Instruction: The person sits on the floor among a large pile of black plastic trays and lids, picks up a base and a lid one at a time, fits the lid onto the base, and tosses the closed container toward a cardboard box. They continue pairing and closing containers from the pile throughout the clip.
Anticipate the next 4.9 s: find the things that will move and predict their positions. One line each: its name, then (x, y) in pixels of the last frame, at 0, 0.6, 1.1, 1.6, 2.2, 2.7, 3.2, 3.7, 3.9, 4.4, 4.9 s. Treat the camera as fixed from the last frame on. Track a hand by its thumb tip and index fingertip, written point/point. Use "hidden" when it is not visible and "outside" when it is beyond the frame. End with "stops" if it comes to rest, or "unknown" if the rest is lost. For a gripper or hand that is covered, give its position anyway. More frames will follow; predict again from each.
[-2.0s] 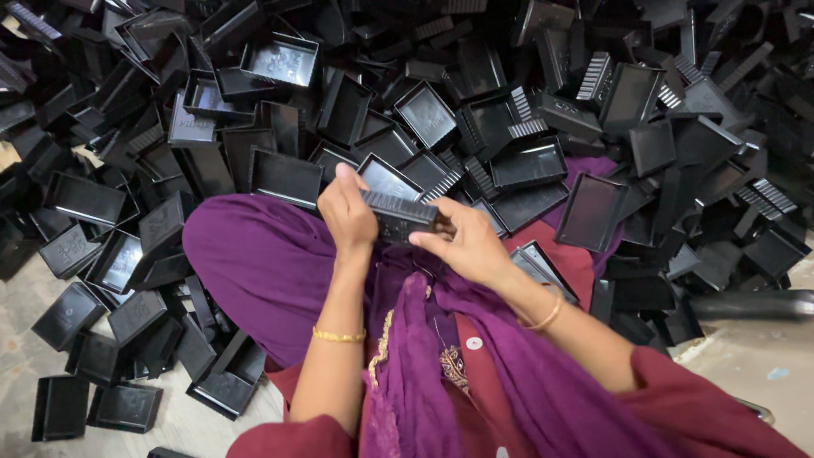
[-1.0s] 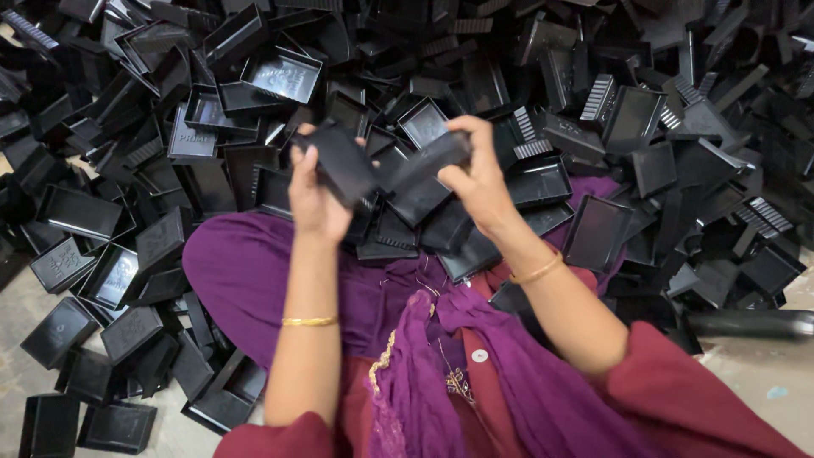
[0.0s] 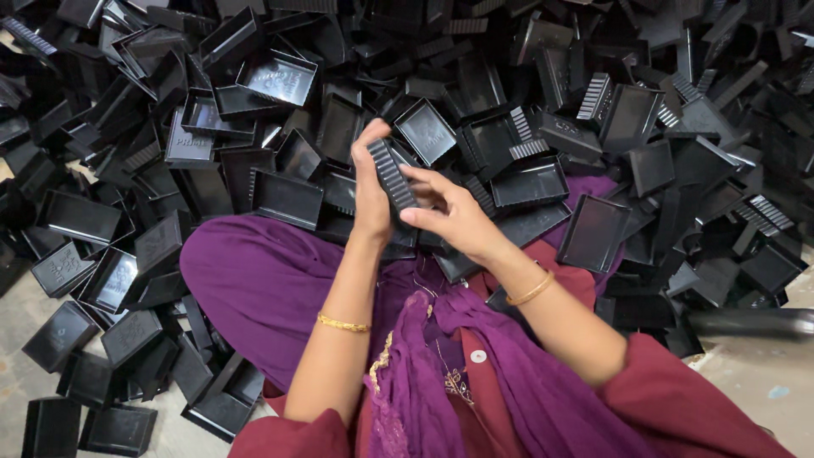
black plastic tray: (388, 178) (399, 14) hidden hidden hidden hidden hidden hidden hidden hidden hidden
black ribbed plastic lid: (394, 176) (400, 12) hidden hidden hidden hidden hidden hidden hidden hidden hidden
bunch of black plastic trays and lids: hidden hidden hidden (367, 81) (382, 63) (378, 82) (362, 89) (372, 96) (387, 125) (432, 214) (420, 224)
left hand: (354, 151)/(381, 130) (323, 132)/(340, 122) (382, 82)/(343, 76) (359, 68)/(350, 51) (341, 44)/(326, 25) (320, 81)/(303, 23) (312, 92)/(301, 34) (328, 119)/(334, 65) (339, 137)/(358, 92) (393, 226)/(432, 183) (368, 170)/(383, 156)
right hand: (408, 213)/(404, 167) (418, 74)/(448, 73) (515, 159)/(512, 133) (409, 159)/(394, 131) (387, 133)/(378, 92) (377, 118)/(379, 98) (388, 98)/(388, 89) (389, 105)/(395, 94) (410, 121)/(404, 95) (476, 200)/(457, 191) (531, 227)/(512, 204)

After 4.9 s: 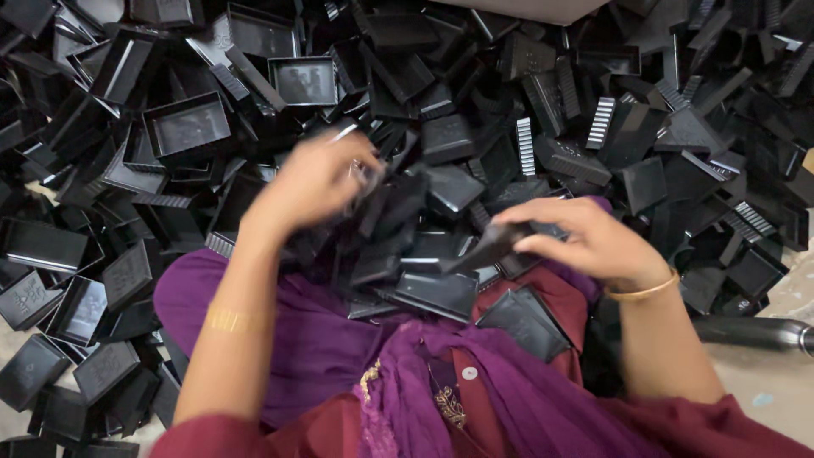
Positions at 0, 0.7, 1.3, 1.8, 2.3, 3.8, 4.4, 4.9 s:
black plastic tray: hidden (336, 149) (366, 195) (378, 237) hidden hidden hidden hidden
black ribbed plastic lid: hidden (487, 164) (394, 188) (380, 231) hidden hidden hidden hidden
black plastic tray: hidden hidden hidden hidden hidden hidden (387, 194) (317, 179)
left hand: (352, 184)/(367, 169) (340, 163)/(336, 120) (342, 162)/(371, 133) (330, 181)/(340, 201) (348, 165)/(331, 145) (343, 183)/(370, 163) (400, 212)/(388, 183) (275, 160)/(306, 138)
right hand: (521, 245)/(501, 221) (477, 199)/(499, 158) (391, 236)/(409, 176) (396, 257)/(399, 225) unknown

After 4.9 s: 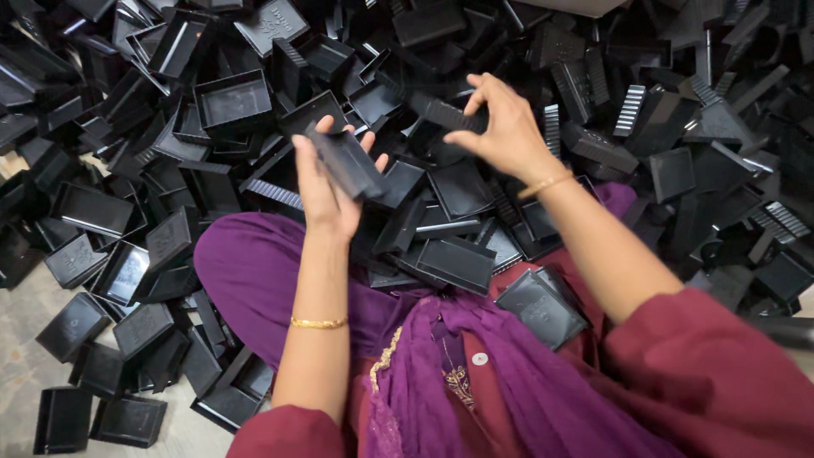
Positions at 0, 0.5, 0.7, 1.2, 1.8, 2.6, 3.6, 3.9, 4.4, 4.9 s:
black plastic tray: (346, 162) (365, 165) (374, 177) (377, 213) hidden hidden hidden hidden hidden hidden
black ribbed plastic lid: (448, 114) (373, 160) (378, 173) (380, 207) hidden hidden hidden hidden hidden hidden
black plastic tray: hidden hidden hidden hidden (423, 125) (397, 186) (400, 197) (387, 169) hidden hidden
black ribbed plastic lid: hidden hidden hidden hidden hidden (418, 173) (403, 189) (387, 164) hidden hidden
black plastic tray: hidden hidden hidden hidden hidden hidden hidden hidden (419, 173) (352, 170)
left hand: (308, 140)/(337, 122) (327, 143)/(348, 115) (335, 158)/(360, 138) (321, 161)/(332, 189) (425, 143)/(410, 118) (352, 136)/(405, 125) (342, 149)/(375, 169) (332, 147)/(360, 157) (416, 179)/(415, 153) (324, 152)/(346, 129)
right hand: (453, 137)/(473, 113) (379, 189)/(389, 147) (385, 203)/(387, 168) (395, 228)/(404, 209) (484, 143)/(481, 95) (417, 166)/(430, 127) (415, 213)/(415, 190) (411, 176)/(429, 156) (471, 157)/(483, 114) (448, 172)/(469, 99)

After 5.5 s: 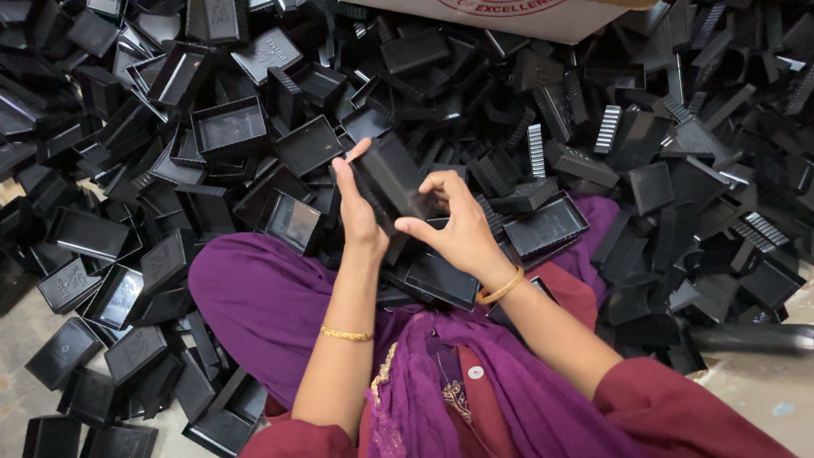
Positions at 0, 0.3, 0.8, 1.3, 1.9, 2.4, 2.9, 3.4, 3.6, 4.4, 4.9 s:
black plastic tray: (379, 191) (386, 187) (377, 209) hidden hidden hidden hidden hidden hidden hidden hidden
black ribbed plastic lid: (399, 176) (396, 178) (379, 201) hidden hidden hidden hidden hidden hidden hidden hidden
black plastic tray: hidden hidden hidden (405, 218) (380, 205) (387, 197) (394, 207) (390, 116) hidden hidden hidden
black ribbed plastic lid: hidden hidden hidden hidden (429, 172) (401, 193) (399, 203) (390, 112) hidden hidden hidden
black plastic tray: hidden hidden hidden hidden hidden hidden hidden hidden (374, 178) (390, 194) (402, 225)
black ribbed plastic lid: hidden hidden hidden hidden hidden hidden hidden hidden hidden (420, 192) (407, 218)
left hand: (335, 162)/(369, 141) (343, 163)/(372, 138) (315, 164)/(348, 179) (422, 227)/(403, 210) (369, 186)/(377, 158) (354, 164)/(383, 142) (362, 167)/(388, 161) (342, 166)/(356, 176) (393, 179)/(377, 172) (363, 165)/(390, 137) (368, 179)/(381, 196)
right hand: (402, 227)/(425, 192) (397, 228)/(418, 190) (407, 235)/(420, 210) unknown

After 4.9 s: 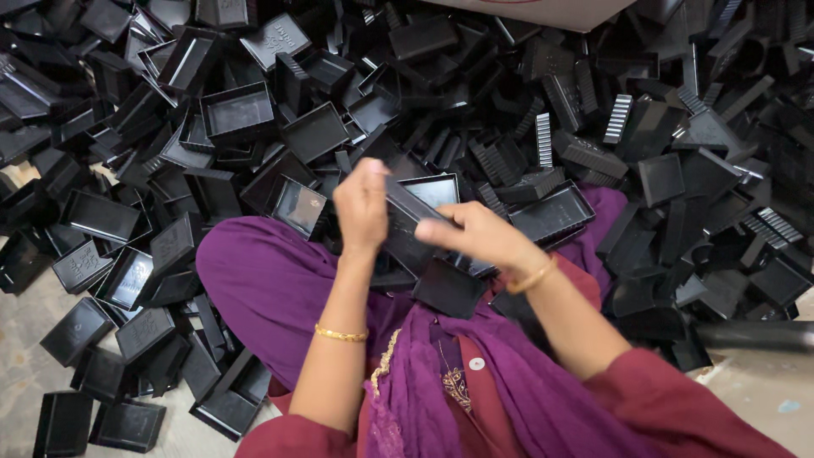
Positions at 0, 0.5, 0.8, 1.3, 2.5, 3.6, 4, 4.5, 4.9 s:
black plastic tray: (373, 112) (377, 115) (381, 137) (376, 186) hidden hidden hidden hidden hidden
black ribbed plastic lid: (432, 192) (432, 192) (427, 196) (395, 173) hidden hidden hidden hidden hidden
black plastic tray: hidden hidden hidden hidden (367, 172) (318, 194) (330, 200) (374, 208) (404, 220)
black ribbed plastic lid: hidden hidden hidden hidden hidden hidden (418, 228) (406, 188) (410, 215)
left hand: (374, 167)/(387, 185) (379, 139)/(364, 118) (363, 146)/(357, 112) (321, 156)/(359, 130) (400, 188)/(395, 180) (299, 183)/(293, 154) (285, 178)/(308, 158) (342, 174)/(358, 157) (369, 174)/(394, 175)

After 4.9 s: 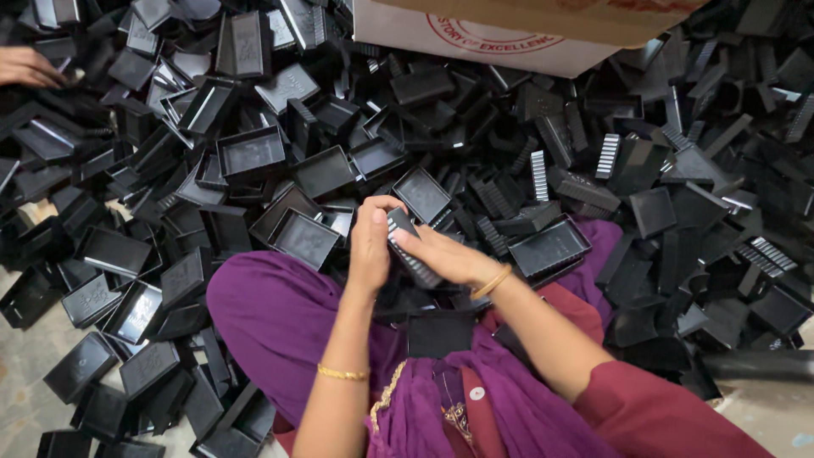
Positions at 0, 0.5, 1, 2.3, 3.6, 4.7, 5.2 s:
black plastic tray: (407, 252) (393, 264) hidden hidden hidden hidden hidden
black ribbed plastic lid: (413, 247) (395, 256) hidden hidden hidden hidden hidden
black plastic tray: hidden hidden (328, 229) (376, 253) hidden hidden hidden
black ribbed plastic lid: hidden hidden hidden hidden (297, 224) (338, 247) (349, 260)
black plastic tray: hidden hidden hidden hidden (413, 199) (352, 236) (350, 268)
left hand: (374, 208)/(397, 208) (335, 218)/(361, 234) (352, 249)/(342, 237) (342, 216)/(376, 208) (264, 229)/(252, 200) (300, 219)/(331, 204) (296, 232)/(314, 243)
right hand: (402, 237)/(393, 239) (407, 287)/(422, 265) (382, 137)/(366, 112) (394, 276)/(395, 230) (370, 216)/(369, 206) (358, 261)/(362, 212) (371, 284)/(372, 262)

